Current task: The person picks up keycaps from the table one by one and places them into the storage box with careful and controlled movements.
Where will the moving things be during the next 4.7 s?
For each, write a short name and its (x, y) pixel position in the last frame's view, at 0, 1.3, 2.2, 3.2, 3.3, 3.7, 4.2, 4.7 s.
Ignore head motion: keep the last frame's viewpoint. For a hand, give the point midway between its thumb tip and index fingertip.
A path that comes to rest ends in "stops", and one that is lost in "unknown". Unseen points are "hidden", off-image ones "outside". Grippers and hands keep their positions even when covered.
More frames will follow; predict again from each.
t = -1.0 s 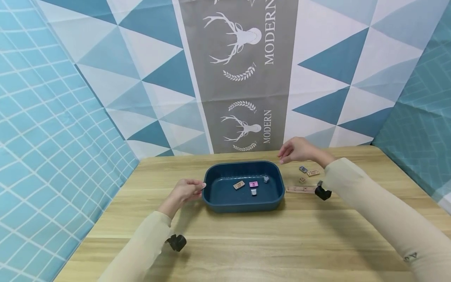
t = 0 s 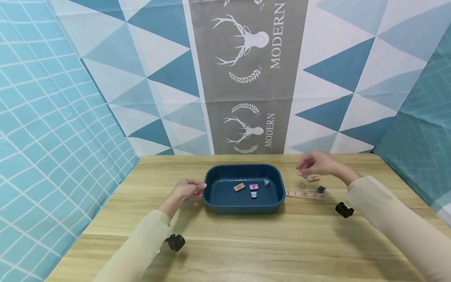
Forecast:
long peach spacebar keycap: (306, 195) (306, 195) (304, 195) (304, 186) (304, 185) (304, 183) (304, 183) (302, 179)
right hand: (296, 174) (308, 190) (306, 199) (308, 189) (307, 189) (306, 187) stops

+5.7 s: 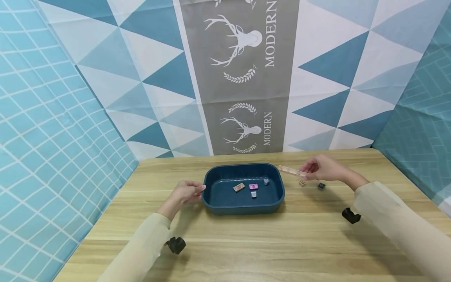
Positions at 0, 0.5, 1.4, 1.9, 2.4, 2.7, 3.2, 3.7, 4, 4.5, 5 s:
long peach spacebar keycap: (297, 172) (293, 171) (283, 169) (279, 167) (274, 168) (271, 168) (266, 167) (260, 167) (257, 168) (253, 167) (249, 166)
right hand: (301, 178) (296, 176) (287, 173) (282, 172) (277, 171) (274, 171) (268, 170) (263, 170) (259, 170) (254, 170) (250, 168)

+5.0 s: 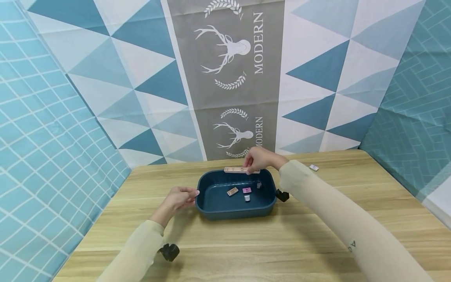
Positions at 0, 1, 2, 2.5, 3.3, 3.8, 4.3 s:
long peach spacebar keycap: (242, 170) (240, 186) stops
right hand: (243, 172) (243, 168) (272, 169) (291, 174) (306, 183) (310, 188) (309, 190)

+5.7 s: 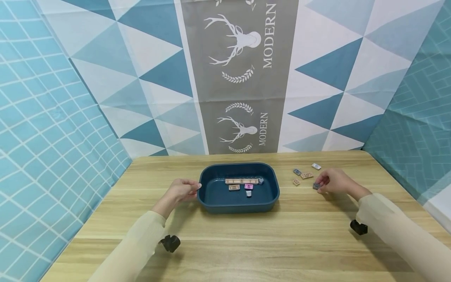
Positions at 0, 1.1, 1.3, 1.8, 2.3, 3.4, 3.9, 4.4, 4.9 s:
small dark gray keycap: (316, 186) (314, 184) (313, 182) (311, 181) (308, 177) (303, 175) (302, 173) (300, 172) (296, 172)
right hand: (315, 190) (314, 187) (313, 185) (310, 184) (307, 180) (303, 178) (300, 177) (298, 175) (296, 174)

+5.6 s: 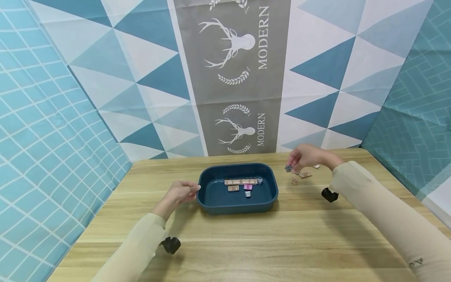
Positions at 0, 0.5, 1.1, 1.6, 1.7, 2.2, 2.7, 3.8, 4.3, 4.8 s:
small dark gray keycap: (288, 168) (280, 169) (277, 170) (270, 171) (269, 171) (262, 170) (253, 172) (235, 178) (236, 184) (237, 188)
right hand: (288, 171) (280, 171) (276, 171) (270, 172) (269, 172) (261, 171) (252, 173) (234, 180) (235, 186) (235, 189)

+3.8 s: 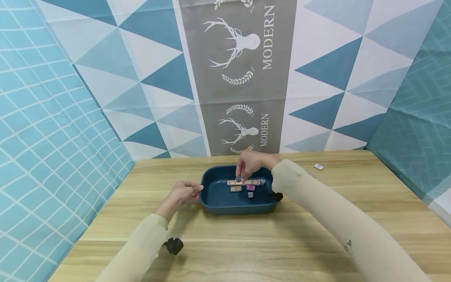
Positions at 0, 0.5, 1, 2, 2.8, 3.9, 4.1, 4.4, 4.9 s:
small dark gray keycap: (238, 179) (239, 185) (240, 189) (234, 200) stops
right hand: (236, 181) (238, 187) (238, 190) (249, 185) (264, 178) (282, 173) (286, 173) (290, 174) (295, 179)

